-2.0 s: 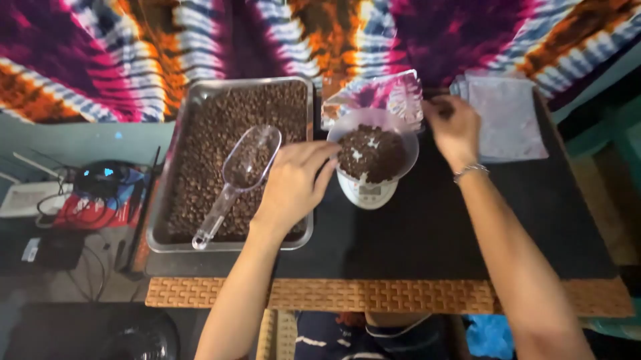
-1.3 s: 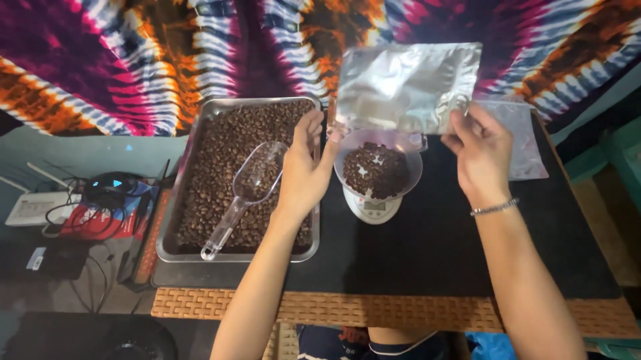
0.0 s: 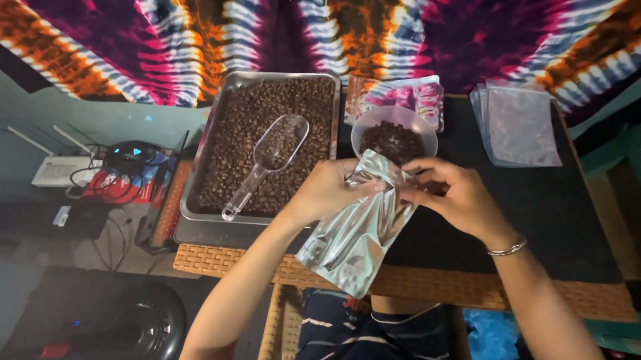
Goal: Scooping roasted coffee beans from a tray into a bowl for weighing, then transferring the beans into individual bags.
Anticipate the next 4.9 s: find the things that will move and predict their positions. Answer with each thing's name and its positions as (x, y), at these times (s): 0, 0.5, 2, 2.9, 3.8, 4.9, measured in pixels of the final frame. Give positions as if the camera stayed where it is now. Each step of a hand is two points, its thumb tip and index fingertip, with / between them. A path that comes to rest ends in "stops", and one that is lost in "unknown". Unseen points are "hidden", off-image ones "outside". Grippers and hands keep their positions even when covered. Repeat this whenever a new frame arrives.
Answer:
silver foil zip pouch with clear front: (359, 224) (353, 242) (386, 251) (385, 256) (376, 255) (375, 247)
left hand: (387, 190)/(379, 182) (376, 219)/(352, 217) (400, 222)/(390, 216) (394, 213)/(389, 217) (367, 189)/(400, 206) (360, 180)/(418, 203)
right hand: (403, 198)/(404, 168) (389, 208)/(392, 188) (427, 218)/(423, 209) (410, 214)/(405, 209) (399, 193)/(384, 200) (429, 124)/(449, 105)

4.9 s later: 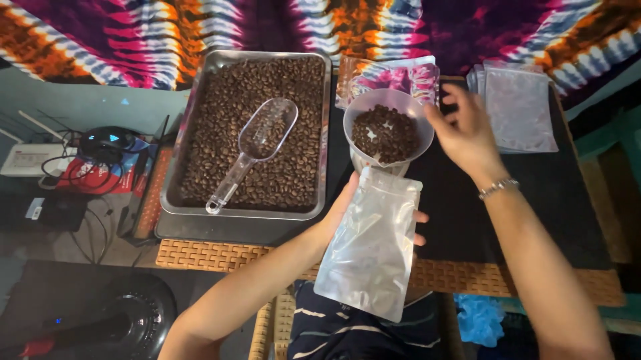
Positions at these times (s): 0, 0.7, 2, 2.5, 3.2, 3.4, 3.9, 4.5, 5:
silver foil zip pouch with clear front: (371, 243) (383, 224) (394, 212) (394, 210) stops
translucent plastic bowl: (389, 127) (405, 95) (425, 90) (426, 91) (428, 93) (429, 94) (418, 90) (425, 95) (427, 106)
left hand: (353, 170)/(414, 194) (362, 149)/(422, 166) (373, 146)/(437, 157) (373, 149)/(437, 156) (372, 151)/(437, 154) (374, 152)/(437, 155) (372, 145)/(434, 149) (373, 150)/(435, 150) (372, 147)/(435, 158)
right hand: (426, 108)/(446, 87) (444, 87)/(439, 78) (475, 78)/(462, 63) (478, 82)/(476, 59) (484, 84)/(485, 62) (489, 85)/(489, 63) (475, 84)/(474, 61) (488, 89)/(485, 66) (497, 103)/(495, 80)

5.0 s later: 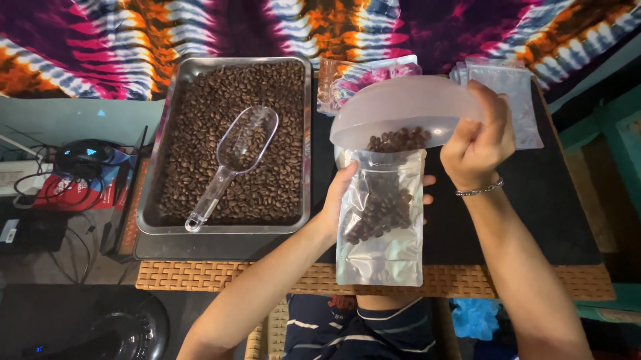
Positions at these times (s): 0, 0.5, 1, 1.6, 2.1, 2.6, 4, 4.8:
silver foil zip pouch with clear front: (381, 217) (383, 217) (372, 197) (293, 121) (342, 156) (380, 168) (394, 163) (382, 180)
translucent plastic bowl: (407, 114) (407, 113) (423, 74) (378, 134) (375, 122) stops
left hand: (353, 157)/(419, 165) (355, 154)/(419, 160) (335, 142)/(371, 135) (227, 55)/(308, 35) (308, 91)/(328, 92) (374, 148)/(368, 138) (392, 171)/(380, 136) (380, 151)/(370, 156)
right hand: (479, 109)/(476, 85) (480, 117)/(479, 92) (462, 85)/(447, 79) (405, 111)/(397, 118) (429, 106)/(414, 97) (413, 134)/(404, 127) (420, 125)/(422, 146) (376, 146)/(391, 150)

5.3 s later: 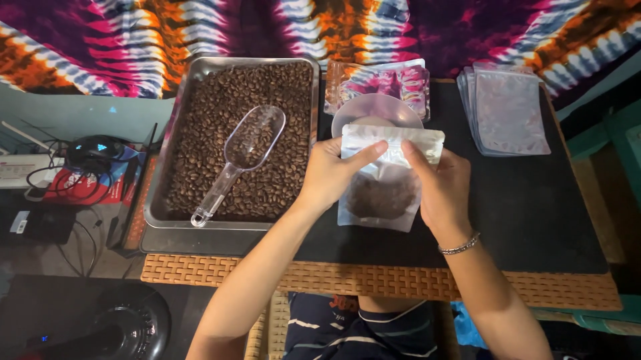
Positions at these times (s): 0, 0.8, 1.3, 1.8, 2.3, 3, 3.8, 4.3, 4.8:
silver foil zip pouch with clear front: (386, 177) (389, 171) (387, 170) (387, 173) (472, 160) (526, 216) stops
clear plastic scoop: (242, 159) (242, 159) (242, 159) (242, 159) (242, 159) (242, 159) (234, 152) (237, 159) (258, 140)
left hand: (391, 145)/(379, 154) (373, 138)/(371, 144) (373, 135)/(370, 139) (386, 145)/(378, 152) (379, 148)/(377, 136) (299, 101)/(314, 105) (207, 173)/(199, 183) (214, 184)/(214, 184) (239, 167)/(235, 169)
right hand: (391, 142)/(399, 154) (418, 125)/(406, 144) (426, 125)/(406, 142) (390, 141)/(400, 147) (513, 141)/(525, 122) (522, 229)/(563, 206) (450, 132)/(446, 119) (460, 130)/(459, 119) (453, 135)/(451, 124)

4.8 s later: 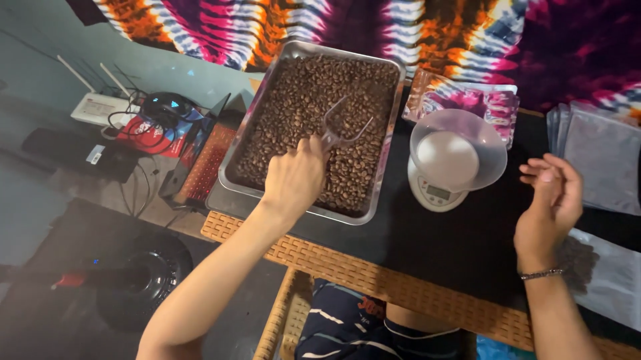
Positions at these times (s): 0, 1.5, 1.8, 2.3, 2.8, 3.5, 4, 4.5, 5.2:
clear plastic scoop: (340, 130) (435, 139) (449, 131) (428, 100) (411, 94) (418, 100) (362, 101) (342, 122) (330, 142)
left hand: (316, 152)/(312, 153) (389, 147)/(409, 134) (408, 144)/(437, 133) (387, 109)/(402, 102) (361, 124)/(373, 103) (369, 131)/(380, 107) (340, 136)/(329, 111) (317, 152)/(326, 104) (303, 162)/(314, 141)
right hand: (549, 170)/(547, 159) (559, 171)/(556, 158) (561, 174)/(556, 159) (523, 182)/(483, 167) (458, 148)/(459, 154) (454, 164)/(446, 166) (599, 168)/(530, 159) (590, 170)/(530, 158) (588, 169)/(538, 159)

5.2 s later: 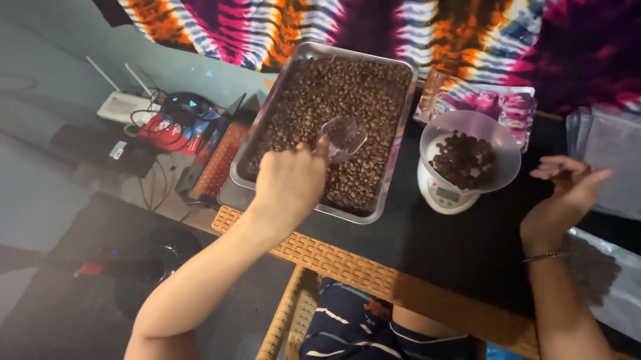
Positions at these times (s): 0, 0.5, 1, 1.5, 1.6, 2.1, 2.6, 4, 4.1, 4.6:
clear plastic scoop: (338, 142) (359, 126) (354, 127) (389, 125) (409, 122) (453, 136) (455, 142) (451, 134) (450, 133) (451, 127)
left hand: (309, 161)/(322, 141) (334, 149)/(346, 122) (333, 161)/(330, 134) (355, 164)/(361, 135) (371, 160)/(378, 130) (381, 153)/(429, 134) (394, 149)/(436, 138) (399, 148)/(437, 132) (398, 149)/(436, 133) (412, 143)/(440, 130)

